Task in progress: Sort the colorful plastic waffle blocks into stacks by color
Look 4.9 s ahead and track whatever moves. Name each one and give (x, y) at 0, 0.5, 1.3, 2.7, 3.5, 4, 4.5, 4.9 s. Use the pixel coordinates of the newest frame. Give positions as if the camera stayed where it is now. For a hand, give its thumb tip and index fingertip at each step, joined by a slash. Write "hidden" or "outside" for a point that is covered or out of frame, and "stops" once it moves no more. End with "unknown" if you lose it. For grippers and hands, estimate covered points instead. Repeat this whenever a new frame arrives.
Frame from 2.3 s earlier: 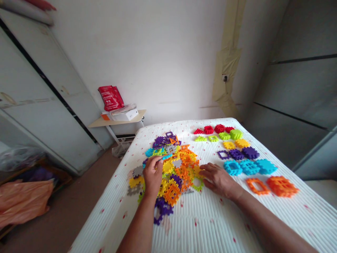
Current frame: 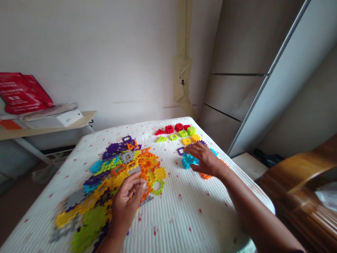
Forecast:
light blue window waffle block: (193, 158) hidden hidden hidden (210, 154) stops
light blue window waffle block: (91, 188) (91, 188) (91, 188) (91, 188) (95, 182) (103, 177) (145, 173) (150, 176)
left hand: (144, 183)/(139, 174) (145, 184)/(142, 176) (146, 185)/(144, 177) (135, 184)/(140, 180) (88, 189)/(91, 180) (95, 181)/(94, 174) (141, 178)/(136, 178) (143, 178)/(143, 177)
right hand: (192, 165)/(182, 153) (205, 162)/(195, 154) (199, 164)/(191, 157) (200, 157)/(190, 150) (151, 191)/(153, 194) (151, 185)/(148, 183) (142, 187)/(147, 168) (158, 180)/(148, 167)

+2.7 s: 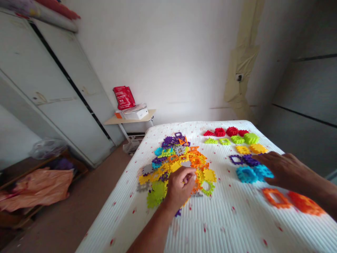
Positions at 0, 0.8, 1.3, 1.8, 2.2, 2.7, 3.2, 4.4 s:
light blue window waffle block: (156, 165) (159, 162) (166, 161) (200, 169) (205, 174) (204, 176) (241, 162) hidden
left hand: (191, 175)/(194, 173) (155, 166)/(156, 160) (163, 161)/(161, 156) (196, 172)/(191, 170) (198, 173)/(196, 172) stops
right hand: (265, 173)/(249, 160) (203, 188)/(204, 191) (203, 182)/(199, 179) (197, 180)/(201, 164) (211, 180)/(202, 164) (200, 184)/(200, 165) (233, 168)/(236, 154) (269, 181)/(266, 163)

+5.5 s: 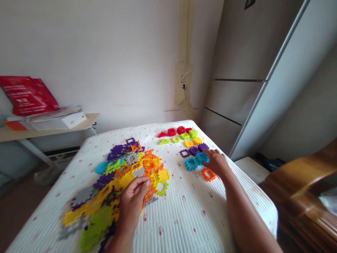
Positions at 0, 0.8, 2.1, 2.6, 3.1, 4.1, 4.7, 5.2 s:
light blue window waffle block: (102, 167) (102, 167) (122, 167) (143, 181) (158, 188) (159, 184) (182, 158) (205, 155)
left hand: (151, 181)/(149, 180) (103, 167)/(101, 165) (115, 172)/(117, 158) (130, 188)/(141, 183) (150, 189)/(157, 189) (155, 186)/(148, 186) (149, 184)/(142, 178) (148, 185)/(143, 179)
right hand: (207, 162)/(204, 151) (199, 155)/(196, 150) (194, 156)/(191, 154) (186, 164)/(181, 164) (155, 202)/(159, 184) (158, 199)/(159, 180) (181, 166)/(183, 155) (205, 157)/(207, 154)

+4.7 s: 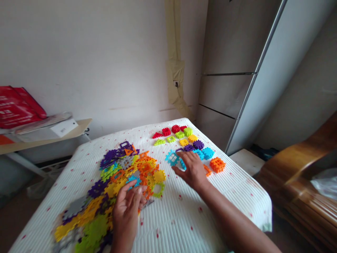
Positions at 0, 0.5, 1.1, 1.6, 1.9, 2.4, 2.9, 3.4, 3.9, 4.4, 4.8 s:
light blue window waffle block: (173, 158) (198, 153) (197, 154) (195, 155) (195, 155) (195, 155) (195, 155) (195, 155) (195, 155) (195, 155) hidden
light blue window waffle block: (134, 181) (134, 181) (134, 181) (134, 181) (134, 181) (133, 182) (129, 179) (145, 181) (148, 183) (153, 184) (178, 156)
left hand: (141, 188)/(135, 182) (140, 189)/(136, 183) (141, 189)/(136, 183) (136, 190)/(138, 188) (123, 190)/(125, 187) (131, 192)/(133, 186) (123, 187)/(127, 185) (139, 190)/(138, 190) (148, 191)/(146, 198) (150, 190)/(153, 201) (144, 192)/(147, 190)
right hand: (174, 167)/(176, 155) (199, 155)/(201, 151) (198, 157)/(200, 155) (196, 152)/(200, 149) (191, 153)/(192, 150) (183, 159)/(183, 157) (177, 164)/(177, 163) (156, 190)/(155, 172) (153, 198)/(152, 173) (153, 197)/(152, 173) (177, 163)/(177, 150)

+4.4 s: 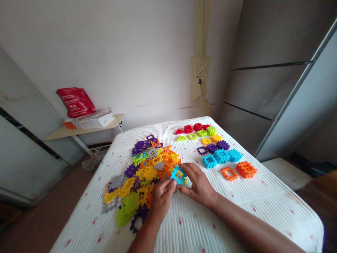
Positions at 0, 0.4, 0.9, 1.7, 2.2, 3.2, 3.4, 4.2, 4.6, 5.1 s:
light blue window waffle block: (179, 175) (202, 153) (222, 152) (220, 153) stops
left hand: (176, 180)/(177, 190) (170, 180)/(172, 180) (169, 180)/(170, 180) (169, 181)/(170, 181) (169, 180)/(171, 183) (140, 153)/(138, 151) (139, 151)/(138, 149) (139, 148)/(138, 148) (143, 159)/(142, 157) (143, 153)/(140, 150)
right hand: (178, 186)/(177, 165) (201, 160)/(202, 147) (223, 154)/(225, 148) (221, 156)/(223, 151) (220, 157)/(223, 153) (213, 153)/(214, 148) (212, 154)/(213, 148) (211, 154)/(212, 149) (210, 155)/(208, 151) (197, 164)/(195, 162)

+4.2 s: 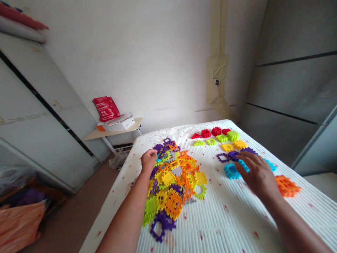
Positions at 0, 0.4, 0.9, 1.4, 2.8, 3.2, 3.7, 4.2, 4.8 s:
light blue open frame waffle block: (158, 160) (160, 160) (161, 156) hidden (203, 182) (205, 181) (224, 167) (233, 168) (232, 168)
left hand: (157, 151)/(157, 151) (161, 162)/(160, 160) (161, 157)/(159, 153) unknown
right hand: (236, 163)/(236, 157) (234, 163)/(232, 159) (219, 173)/(217, 170) (212, 180)/(210, 177) (205, 195)/(203, 176) (204, 190)/(203, 178) (224, 174)/(225, 165) (234, 173)/(238, 170) (234, 174)/(237, 171)

